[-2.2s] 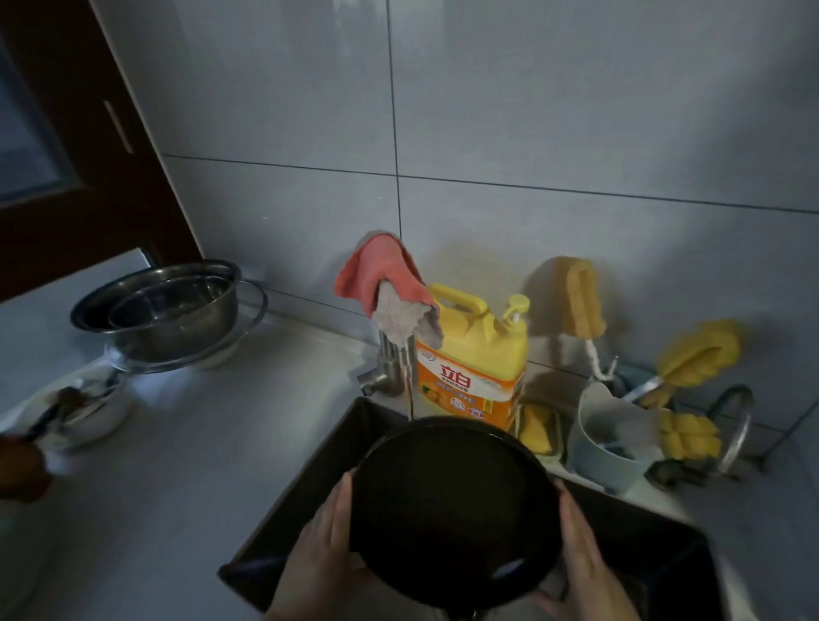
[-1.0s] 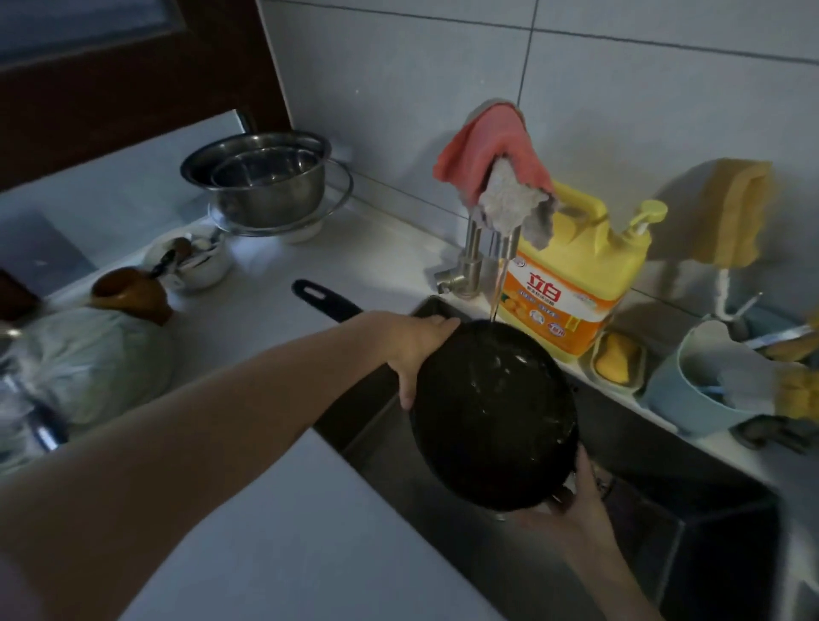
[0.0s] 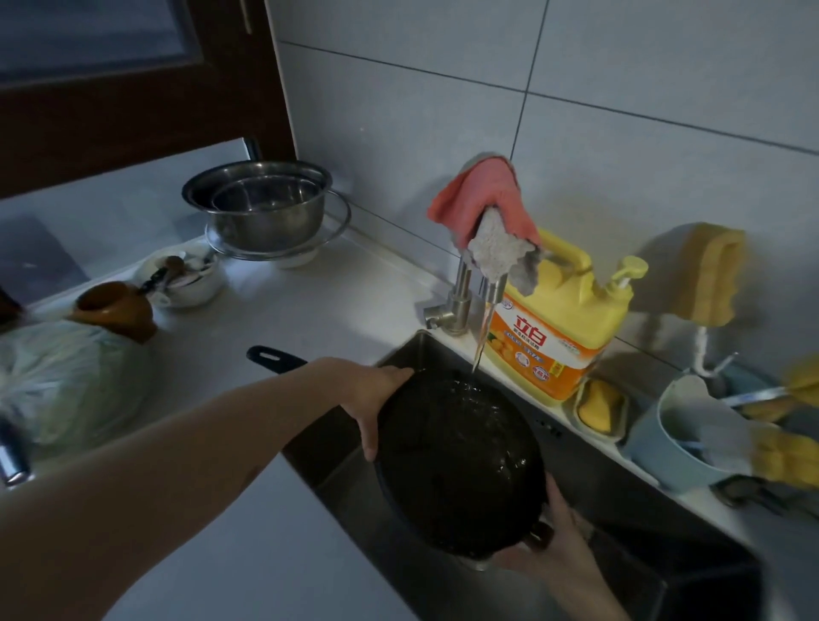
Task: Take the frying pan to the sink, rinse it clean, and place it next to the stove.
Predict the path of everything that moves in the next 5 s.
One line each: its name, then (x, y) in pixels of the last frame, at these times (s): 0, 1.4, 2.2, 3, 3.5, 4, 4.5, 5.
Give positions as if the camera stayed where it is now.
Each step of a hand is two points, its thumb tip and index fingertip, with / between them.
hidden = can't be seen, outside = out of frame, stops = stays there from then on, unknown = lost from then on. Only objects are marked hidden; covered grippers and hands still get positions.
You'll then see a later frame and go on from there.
black frying pan: (459, 464) (667, 365) (469, 417) (513, 406) (441, 397) (516, 411) (572, 426) (476, 404)
left hand: (387, 455)/(425, 373) (508, 374)/(461, 291) (405, 438)/(368, 376) (439, 421)/(411, 358) (386, 435)/(346, 368) (438, 430)/(414, 361) (472, 460)/(450, 353) (401, 441)/(386, 357)
right hand: (498, 587)/(522, 471) (713, 471)/outside (516, 503)/(574, 403) (547, 502)/(603, 402) (493, 473)/(537, 378) (550, 487)/(619, 413) (627, 509)/(719, 447) (522, 487)/(586, 395)

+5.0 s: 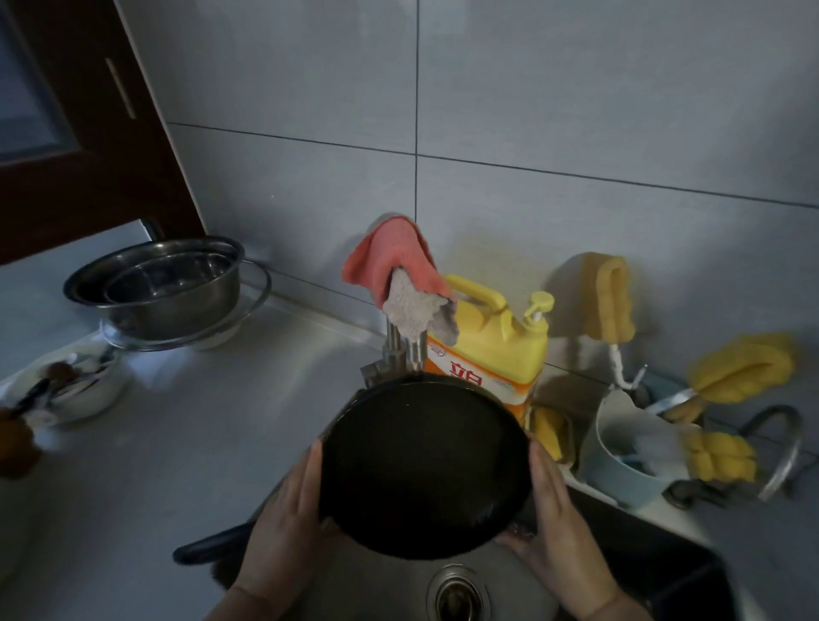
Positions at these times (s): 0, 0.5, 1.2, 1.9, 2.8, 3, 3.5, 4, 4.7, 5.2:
black frying pan: (425, 467) (436, 464) (387, 467) (447, 463) (436, 545) (425, 558) (453, 483) (456, 554) (459, 494) (475, 462)
left hand: (352, 529)/(320, 438) (362, 516)/(328, 436) (328, 524)/(276, 449) (373, 525)/(343, 436) (348, 569)/(372, 466) (331, 561)/(375, 471) (371, 535)/(376, 398) (366, 577)/(377, 431) (382, 546)/(349, 450) (383, 531)/(319, 429)
right hand: (488, 547)/(528, 435) (494, 547)/(530, 432) (447, 539)/(480, 424) (500, 551)/(537, 429) outside/(503, 497) outside/(488, 537) (492, 588)/(539, 454) outside/(519, 488) (511, 589)/(559, 463) (547, 566)/(637, 479)

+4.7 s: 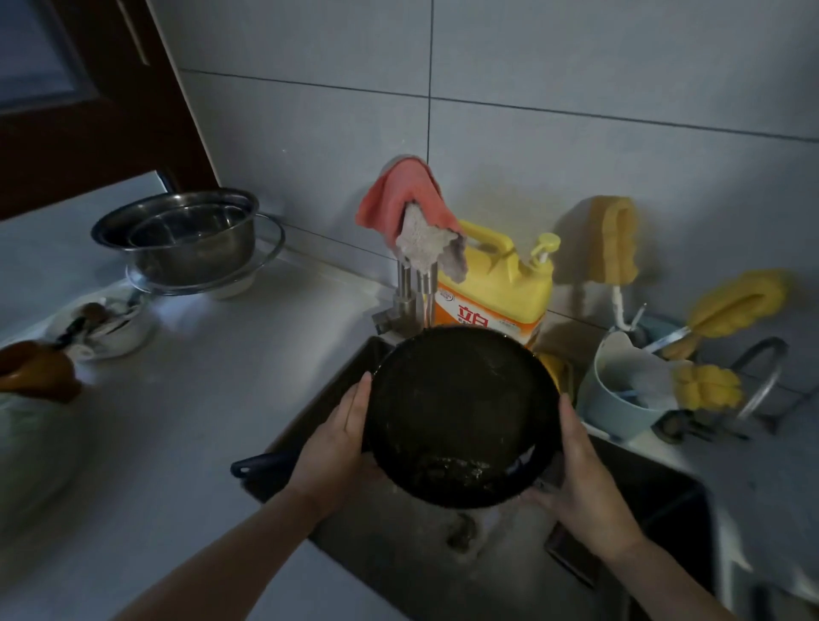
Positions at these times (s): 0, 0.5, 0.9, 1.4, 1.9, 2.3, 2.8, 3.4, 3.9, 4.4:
black frying pan: (463, 416) (479, 375) (526, 316) (565, 351) (552, 486) (511, 547) (501, 554) stops
left hand: (393, 461)/(364, 374) (395, 436)/(338, 345) (405, 384)/(328, 305) (451, 414)/(393, 318) (473, 524)/(464, 415) (440, 565)/(462, 469) (431, 575)/(456, 484) (392, 390)/(383, 382) (411, 325)/(398, 318) (436, 557)/(438, 477)
right hand: (507, 497)/(557, 389) (540, 467)/(625, 389) (589, 426)/(722, 356) (618, 451)/(766, 393) (596, 587)/(673, 503) outside/(598, 542) outside/(581, 548) outside/(578, 547) outside/(579, 550) outside/(574, 543)

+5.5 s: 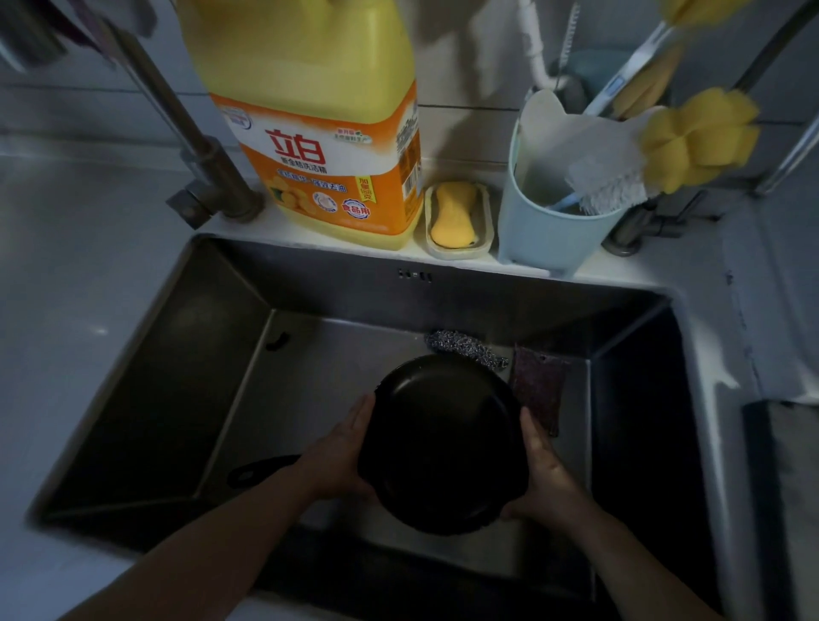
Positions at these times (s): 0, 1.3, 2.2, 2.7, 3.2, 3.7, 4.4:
black frying pan: (444, 444) (466, 167) hidden hidden outside hidden hidden
left hand: (383, 496)/(366, 385) (266, 390)/outside unknown
right hand: (493, 515)/(530, 405) (612, 390)/outside unknown

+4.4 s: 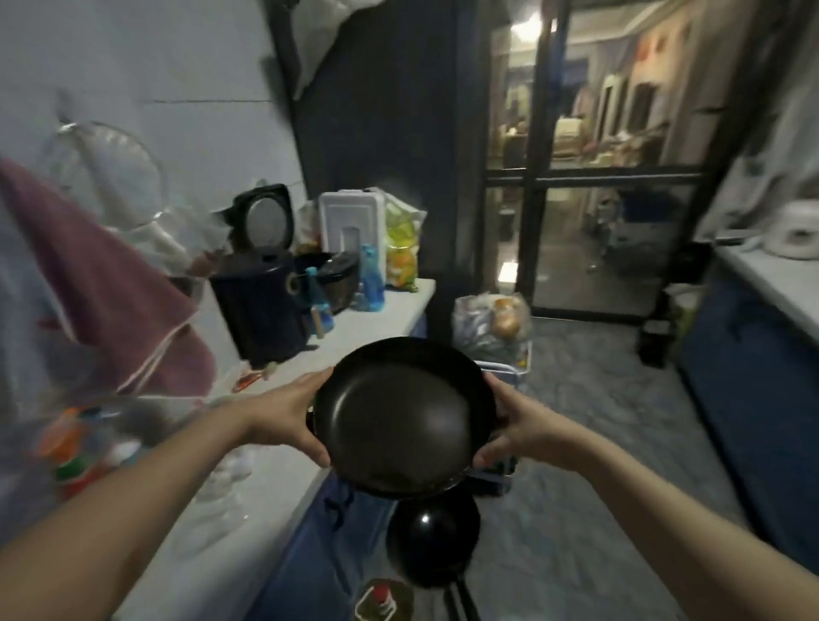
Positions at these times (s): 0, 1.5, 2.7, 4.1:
black frying pan: (404, 417) outside outside outside
left hand: (333, 463)/(353, 366) outside outside outside
right hand: (479, 471)/(467, 375) outside outside outside

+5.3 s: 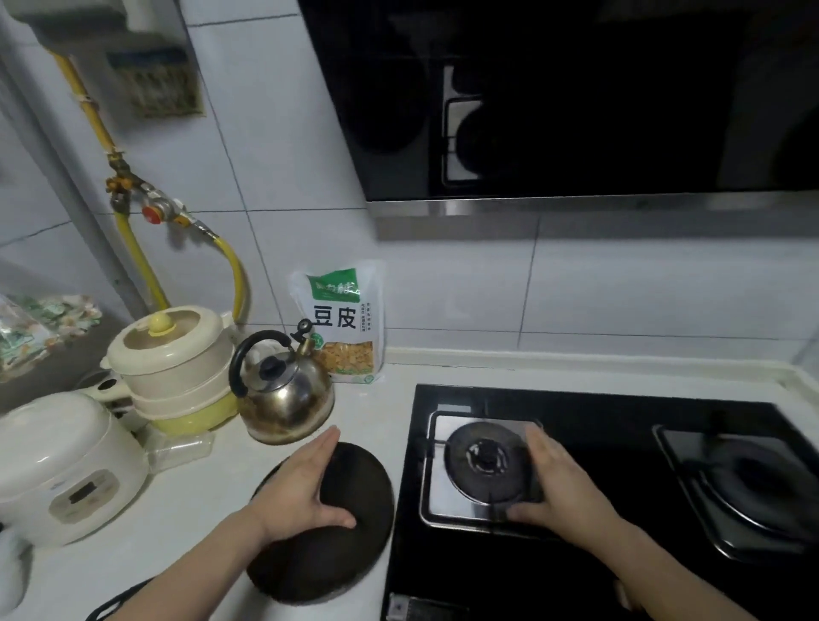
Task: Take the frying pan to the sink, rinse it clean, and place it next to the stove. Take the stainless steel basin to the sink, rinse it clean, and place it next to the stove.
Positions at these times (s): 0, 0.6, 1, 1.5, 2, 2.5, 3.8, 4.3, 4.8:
left hand: (361, 517)/(337, 420) (791, 615)/(719, 449) outside unknown
right hand: (501, 513)/(525, 423) outside unknown

